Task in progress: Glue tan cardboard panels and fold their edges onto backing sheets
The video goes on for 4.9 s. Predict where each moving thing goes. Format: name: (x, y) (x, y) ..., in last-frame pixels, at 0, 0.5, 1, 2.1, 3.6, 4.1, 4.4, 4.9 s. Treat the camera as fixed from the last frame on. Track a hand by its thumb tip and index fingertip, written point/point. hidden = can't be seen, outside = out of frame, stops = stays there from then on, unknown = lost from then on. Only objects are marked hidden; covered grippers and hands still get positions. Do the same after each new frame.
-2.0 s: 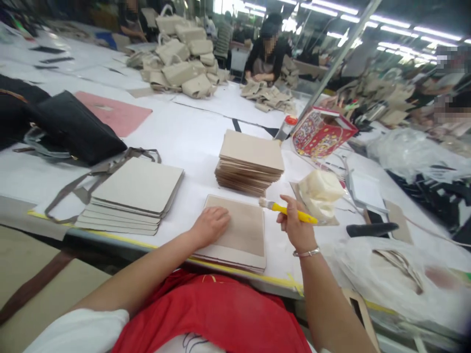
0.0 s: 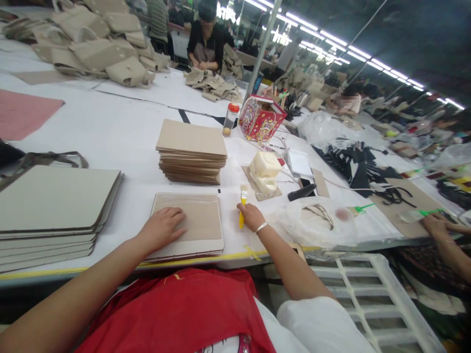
yellow-handled glue brush: (242, 206) (249, 201) (246, 192) (217, 192) (232, 205) (259, 204) (251, 207) (206, 215)
pale grey backing sheet: (57, 198) (57, 198) (57, 198) (57, 198) (57, 204) (181, 219) (183, 223) (183, 223)
left hand: (184, 229)/(185, 219) (187, 226)/(187, 213) (229, 196)/(228, 200) (161, 198)/(156, 205) (56, 241)/(73, 230) (202, 243)/(211, 234) (165, 234)/(163, 215) (64, 221)/(39, 224)
right hand: (242, 213)/(238, 209) (243, 206)/(243, 202) (232, 197)/(237, 191) (206, 195)/(212, 190) (217, 206)/(221, 200) (254, 200)/(251, 193) (243, 205)/(243, 197) (206, 213)/(201, 211)

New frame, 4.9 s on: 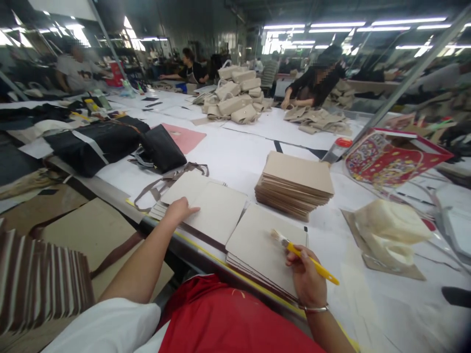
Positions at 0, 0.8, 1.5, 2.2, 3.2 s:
yellow-handled glue brush: (302, 255) (303, 256) (319, 248) (273, 214) (408, 245)
pale grey backing sheet: (213, 209) (195, 197) stops
left hand: (199, 209)/(188, 206) (175, 187)/(166, 184) (259, 281)/(264, 261) (275, 289)/(282, 271) (297, 258)/(302, 242)
right hand: (303, 252)/(295, 248) (323, 251)/(304, 251) (336, 241)/(313, 242) (270, 208)/(271, 214) (395, 234)/(374, 228)

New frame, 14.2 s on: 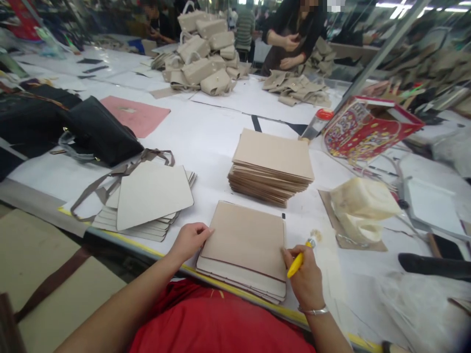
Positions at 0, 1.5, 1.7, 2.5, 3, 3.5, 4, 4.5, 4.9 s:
yellow-handled glue brush: (303, 255) (301, 252) (296, 250) (297, 250) (268, 236) (262, 235) (274, 243) (315, 262) (274, 241)
left hand: (212, 230)/(209, 239) (217, 230)/(208, 239) (213, 229)/(204, 235) (215, 232)/(203, 237) (226, 222)/(231, 216) (227, 233)/(236, 221) (248, 242)/(249, 226) (257, 257)/(260, 236) (213, 231)/(213, 211)
right hand: (284, 250)/(292, 252) (283, 251)/(290, 250) (279, 249)/(287, 247) (281, 253)/(287, 248) (262, 248)/(256, 239) (255, 246)/(250, 238) (268, 250)/(266, 239) (303, 266)/(302, 251) (267, 251)/(262, 239)

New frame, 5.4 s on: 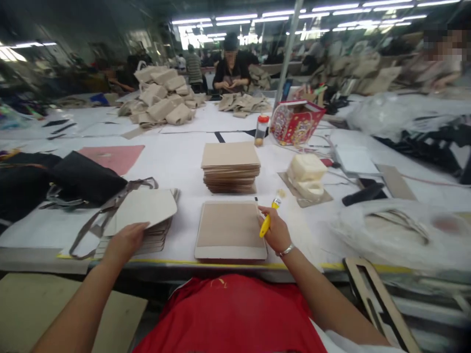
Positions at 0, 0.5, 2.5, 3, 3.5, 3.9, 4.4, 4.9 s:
yellow-handled glue brush: (271, 213) (331, 225) hidden (252, 133) (232, 132) (277, 128) (269, 151) (273, 155)
pale grey backing sheet: (146, 209) (237, 238) (238, 233) stops
left hand: (141, 235)/(149, 224) (236, 268)/(241, 255) (239, 255)/(241, 233) (245, 178)/(241, 163) (239, 173)/(237, 164) (214, 152)/(206, 147) (218, 153)/(215, 144) (213, 156)/(214, 156)
right hand: (260, 220)/(261, 211) (335, 217)/(328, 209) unknown

